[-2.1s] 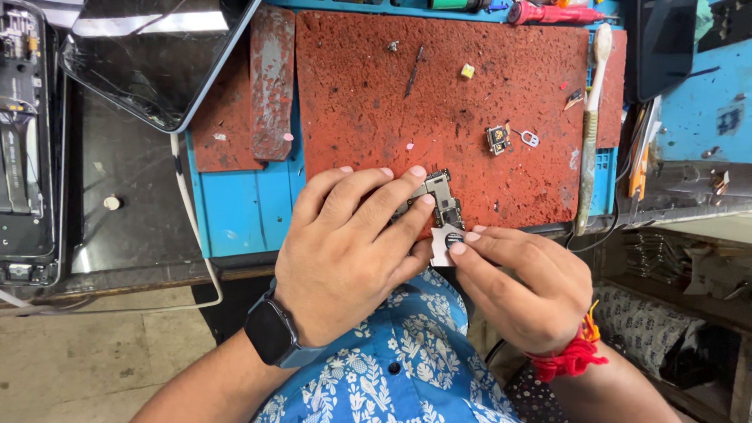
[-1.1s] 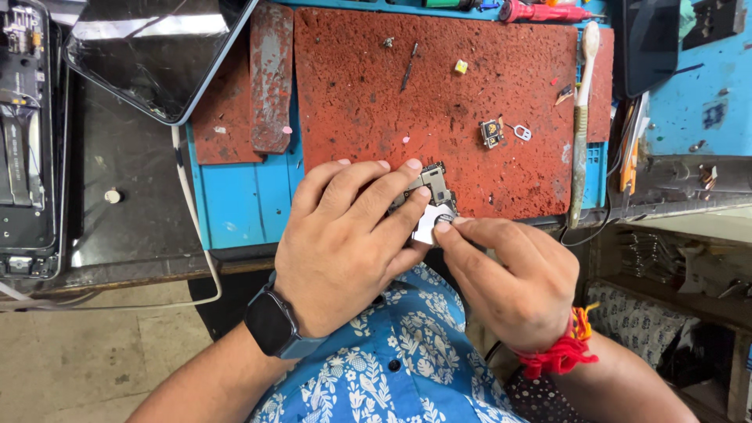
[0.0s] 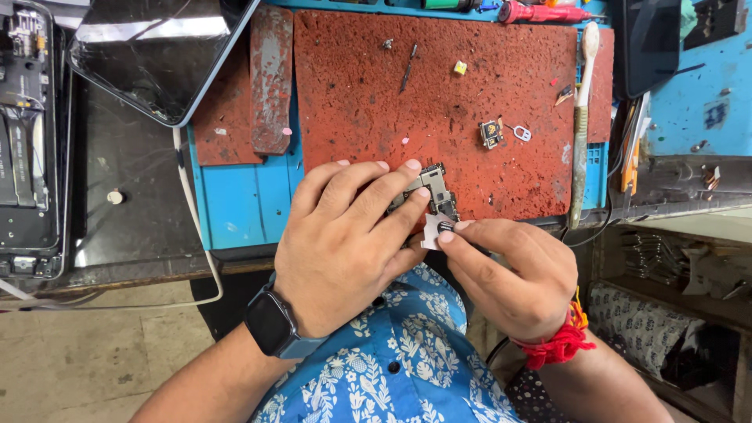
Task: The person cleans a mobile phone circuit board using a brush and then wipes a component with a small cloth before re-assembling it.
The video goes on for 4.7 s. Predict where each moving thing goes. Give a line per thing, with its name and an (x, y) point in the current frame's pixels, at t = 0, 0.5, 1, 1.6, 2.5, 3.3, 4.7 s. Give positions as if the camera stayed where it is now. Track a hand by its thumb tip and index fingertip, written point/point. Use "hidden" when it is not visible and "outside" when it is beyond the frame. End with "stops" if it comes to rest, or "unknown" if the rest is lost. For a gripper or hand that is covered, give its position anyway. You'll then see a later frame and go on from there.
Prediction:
flat metal pry tool with blue round sticker: (439, 229) (436, 225) (460, 233) (437, 228) (528, 173) (529, 162) (529, 162)
white toothbrush: (582, 120) (582, 120) (582, 120) (582, 120) (582, 120) (583, 126) (492, 238)
left hand: (421, 248)/(422, 194) (423, 239)/(421, 194) (425, 239)/(420, 195) (420, 241)/(421, 195) (427, 240)/(420, 195) (437, 245)/(428, 181) (431, 244)/(418, 154)
right hand: (453, 247)/(446, 235) (458, 239)/(455, 226) (474, 236)/(482, 226) (450, 247)/(447, 234) (536, 178)/(556, 145) (584, 167)/(592, 158) (509, 276)/(498, 224)

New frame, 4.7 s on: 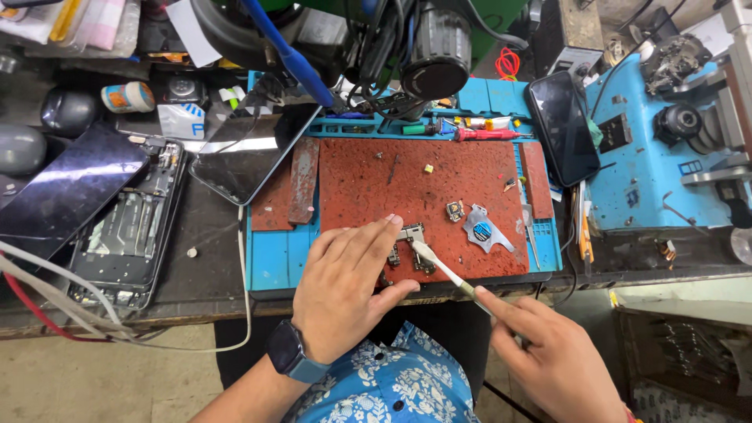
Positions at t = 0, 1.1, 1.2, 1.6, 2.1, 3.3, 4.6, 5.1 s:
phone circuit board: (411, 240) (422, 245) (422, 245) (422, 245) (422, 245) (408, 242) (404, 239) (386, 260)
white toothbrush: (468, 289) (465, 292) (469, 299) (556, 282) (535, 286) (458, 279) (434, 271) (441, 279)
thin dark strip: (392, 168) (392, 168) (392, 168) (435, 217) (502, 296) hidden hidden hidden
left hand: (412, 287)/(393, 217) (399, 190)/(387, 187) (398, 185)/(387, 188) (424, 210)/(415, 211) (492, 303)/(488, 288) (404, 279)/(381, 200) (398, 287)/(379, 199) (389, 286)/(378, 199)
right hand: (489, 325)/(475, 281) (490, 330)/(472, 287) (495, 336)/(478, 292) (533, 309)/(539, 279) (516, 299)/(518, 290) (486, 319)/(467, 282) (461, 309)/(443, 270) (470, 315)/(452, 281)

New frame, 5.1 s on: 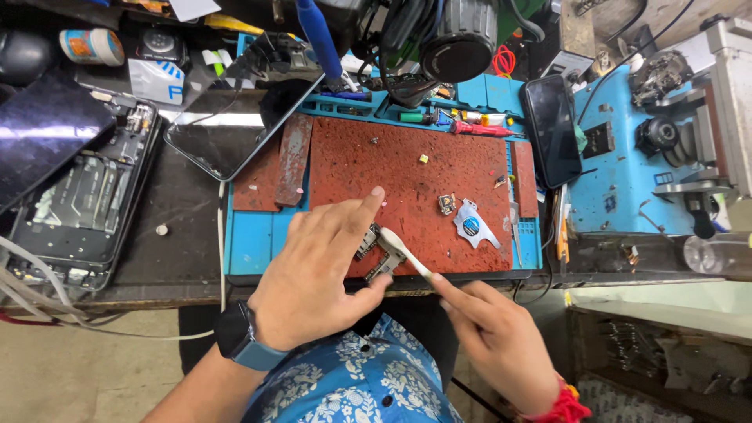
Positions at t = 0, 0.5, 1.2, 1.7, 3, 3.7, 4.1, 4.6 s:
white toothbrush: (429, 276) (433, 272) (446, 285) (470, 274) (442, 299) (434, 292) (427, 278) (436, 290)
left hand: (378, 281)/(377, 188) (385, 306)/(384, 199) (381, 298)/(390, 208) (379, 288)/(392, 210) (378, 291)/(385, 204) stops
right hand: (454, 314)/(438, 279) (459, 305)/(439, 270) (475, 318)/(452, 282) (488, 306)/(480, 274) (459, 330)/(440, 291) (453, 324)/(437, 287) stops

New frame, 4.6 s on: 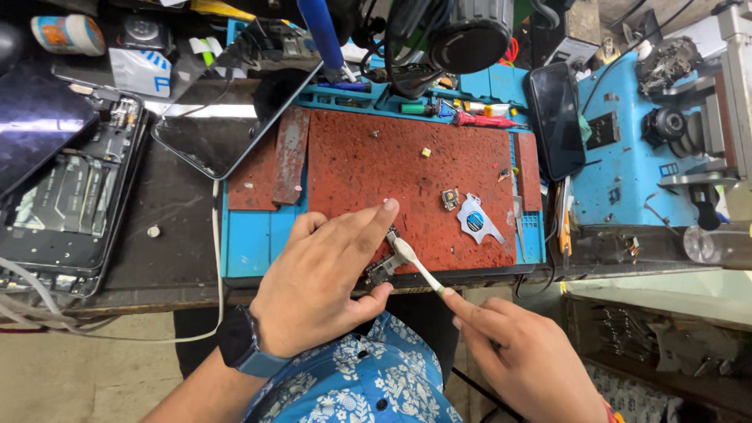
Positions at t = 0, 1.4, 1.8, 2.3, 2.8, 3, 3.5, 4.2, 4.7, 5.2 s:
phone circuit board: (387, 264) (393, 263) (390, 265) (395, 246) (396, 242) (387, 232) (387, 244) (395, 254) stops
white toothbrush: (442, 290) (423, 270) (435, 286) (493, 271) (465, 298) (456, 294) (424, 261) (436, 275) (446, 278) (450, 286)
left hand: (385, 291)/(389, 200) (383, 291)/(391, 204) (382, 292)/(393, 205) (389, 278)/(391, 229) (395, 214)/(382, 173) (393, 252)/(358, 186) (401, 270)/(362, 188) (398, 285)/(390, 191) (399, 285)/(388, 194) (401, 290)/(389, 199)
right hand: (456, 323)/(439, 282) (446, 312)/(432, 277) (453, 323)/(438, 282) (498, 314)/(503, 279) (471, 332)/(480, 301) (460, 325)/(463, 292) (439, 299)/(431, 262) (459, 314)/(446, 273) (462, 313)/(447, 274) (466, 320)/(452, 282)

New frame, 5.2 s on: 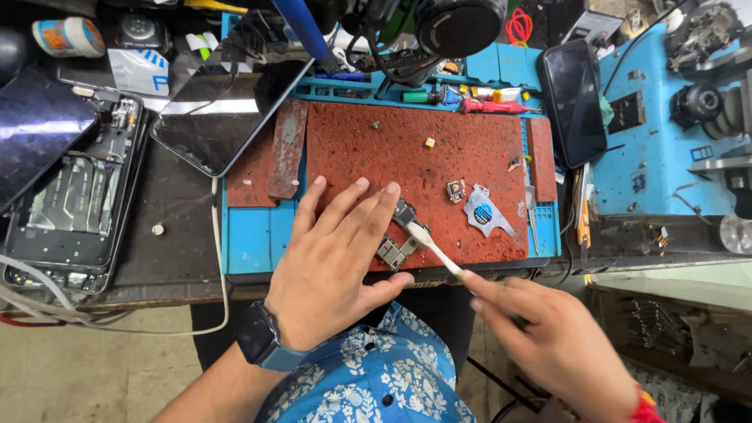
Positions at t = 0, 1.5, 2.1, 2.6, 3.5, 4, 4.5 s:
white toothbrush: (459, 274) (454, 279) (462, 279) (453, 274) (459, 280) (456, 280) (535, 282)
left hand: (407, 279)/(392, 185) (391, 265)/(399, 189) (386, 261)/(403, 188) (385, 261)/(399, 188) (389, 269)/(373, 165) (382, 270)/(379, 171) (386, 267)/(384, 174)
right hand: (476, 308)/(462, 270) (473, 312)/(466, 280) (488, 314)/(471, 281) (482, 308)/(465, 275) (482, 311)/(465, 276) (486, 317)/(466, 280) (547, 311)/(546, 279)

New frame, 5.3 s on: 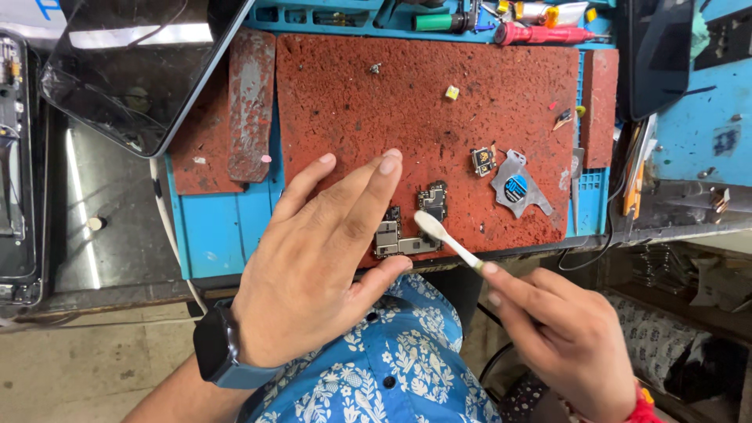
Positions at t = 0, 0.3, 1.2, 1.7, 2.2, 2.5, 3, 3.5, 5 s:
flat metal pry tool with blue round sticker: (517, 188) (517, 188) (517, 188) (522, 197) (468, 188) stops
white toothbrush: (479, 267) (487, 283) (580, 134) stops
left hand: (405, 268)/(388, 153) (406, 265)/(382, 152) (409, 267)/(410, 182) (404, 268)/(414, 219) (405, 266)/(413, 215) (404, 262)/(411, 216) (405, 259)/(409, 224) (406, 261)/(410, 224) unknown
right hand: (496, 305)/(489, 267) (504, 315)/(489, 272) (544, 202)/(567, 178) (519, 204)/(546, 186) (477, 186)/(467, 171) (474, 183)/(466, 165) stops

